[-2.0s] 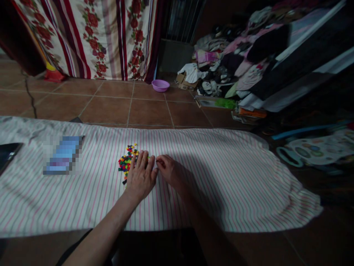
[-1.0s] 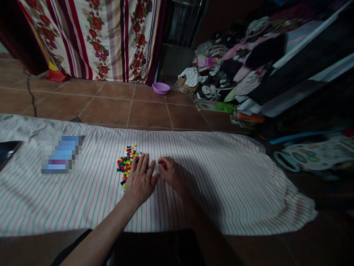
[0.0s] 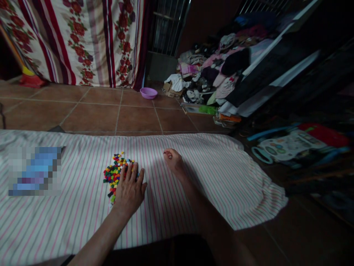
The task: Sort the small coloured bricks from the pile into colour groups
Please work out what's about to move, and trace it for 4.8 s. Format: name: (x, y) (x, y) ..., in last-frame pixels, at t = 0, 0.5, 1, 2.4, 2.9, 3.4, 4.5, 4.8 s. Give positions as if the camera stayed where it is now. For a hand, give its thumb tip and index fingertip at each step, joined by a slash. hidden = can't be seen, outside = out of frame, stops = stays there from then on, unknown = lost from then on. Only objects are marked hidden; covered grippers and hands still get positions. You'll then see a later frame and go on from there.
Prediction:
dark brown brick: (164, 153) (172, 146) (183, 146) hidden (200, 147) stops
light blue brick: hidden hidden hidden hidden hidden (137, 173) (158, 166) (173, 163)
left hand: (144, 182)/(144, 170) (145, 182)/(144, 170) (144, 182)/(144, 170) (143, 182)/(143, 169) (128, 178)/(137, 162) (127, 177)/(136, 168) (132, 178)/(139, 170) (135, 179)/(140, 172)
right hand: (166, 155)/(163, 153) (173, 149)/(171, 147) (185, 148)/(182, 146) (199, 150)/(198, 145) (152, 168)/(147, 166) (142, 175)/(137, 173) (160, 169)/(157, 167) (173, 164)/(172, 163)

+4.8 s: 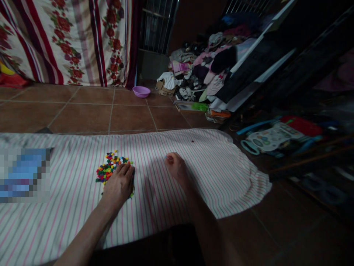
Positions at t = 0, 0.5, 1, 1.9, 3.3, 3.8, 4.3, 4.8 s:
light blue brick: (166, 158) (180, 149) hidden hidden (183, 142) stops
pink brick: hidden hidden hidden hidden (129, 174) (144, 160) (170, 144) (169, 143)
left hand: (130, 176)/(135, 169) (132, 175)/(136, 170) (130, 176)/(135, 169) (131, 176)/(134, 169) (119, 176)/(128, 170) (125, 172)/(130, 169) stops
right hand: (168, 160)/(166, 158) (183, 148)/(181, 147) (183, 144)/(182, 143) (185, 144)/(185, 143) (134, 176)/(129, 175) (146, 163)/(143, 161) (172, 145)/(169, 143) (170, 144)/(168, 143)

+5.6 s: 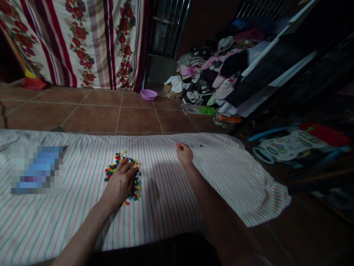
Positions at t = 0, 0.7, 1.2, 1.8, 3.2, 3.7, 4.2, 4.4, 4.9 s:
dark green brick: hidden hidden hidden (138, 171) (160, 158) (164, 145) stops
left hand: (132, 173)/(138, 171) (124, 177)/(130, 174) (120, 182)/(129, 176) (119, 183)/(130, 176) (124, 182)/(137, 174) (123, 180)/(135, 173) (123, 180)/(134, 173) stops
right hand: (179, 147)/(176, 146) (152, 158)/(151, 157) (140, 173)/(135, 174) (143, 175)/(137, 174) (162, 159)/(159, 158) (166, 147)/(163, 146) stops

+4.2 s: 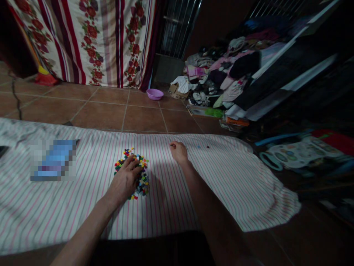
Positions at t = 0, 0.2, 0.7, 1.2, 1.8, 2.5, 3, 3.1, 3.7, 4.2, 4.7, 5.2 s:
dark brown brick: hidden hidden hidden hidden hidden hidden hidden (144, 166) (158, 160) (208, 150) stops
left hand: (132, 176)/(143, 169) (132, 174)/(142, 169) (132, 174)/(140, 170) (127, 176)/(136, 172) (128, 179)/(138, 174) (129, 180)/(140, 173) (129, 178)/(139, 172) (129, 178)/(140, 172) (134, 174)/(146, 169) (147, 173)/(148, 171) (145, 174)/(147, 170) (144, 173)/(147, 170)
right hand: (173, 147)/(170, 146) (173, 147)/(170, 145) (173, 147)/(170, 143) (157, 159)/(153, 159) (148, 168)/(144, 168) (147, 168)/(143, 170) (149, 169)/(143, 169) (149, 169)/(143, 169) (160, 161)/(156, 161) (211, 151)/(208, 149) stops

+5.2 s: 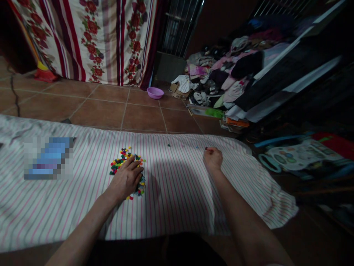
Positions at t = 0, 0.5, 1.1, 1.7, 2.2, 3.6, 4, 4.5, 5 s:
left hand: (140, 173)/(143, 170) (133, 172)/(140, 171) (128, 174)/(133, 176) (123, 183)/(135, 177) (125, 185)/(139, 178) (123, 180)/(133, 174) (123, 179)/(133, 174) (122, 180)/(134, 173) (125, 178)/(134, 173)
right hand: (208, 151)/(206, 150) (155, 163)/(152, 162) (149, 164)/(144, 162) (145, 170)/(141, 169) (143, 174)/(139, 172) (141, 173)/(136, 174) (136, 174)/(135, 175) (134, 174)/(134, 175) (155, 161)/(150, 158)

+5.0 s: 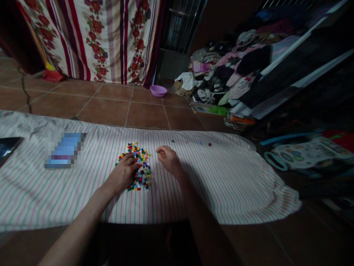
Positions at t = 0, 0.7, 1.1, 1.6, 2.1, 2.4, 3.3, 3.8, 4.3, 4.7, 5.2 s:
dark green brick: (157, 151) (174, 143) stops
pink brick: hidden hidden hidden hidden hidden hidden hidden (146, 159) (151, 157) (171, 152) (185, 144)
left hand: (132, 170)/(141, 167) (133, 170)/(141, 166) (134, 170)/(140, 167) (132, 170)/(141, 167) (129, 177)/(139, 169) (128, 179)/(139, 172) (122, 183)/(136, 175) (128, 182)/(139, 175) (133, 176)/(144, 170) stops
right hand: (160, 155)/(156, 153) (173, 144)/(173, 142) (173, 144)/(174, 140) (175, 147)/(174, 142) (162, 161)/(159, 159) (152, 172)/(149, 171) (152, 168)/(148, 169) (146, 161)/(146, 162) (152, 159)/(151, 159) (171, 153)/(171, 152) (187, 147)/(186, 145)

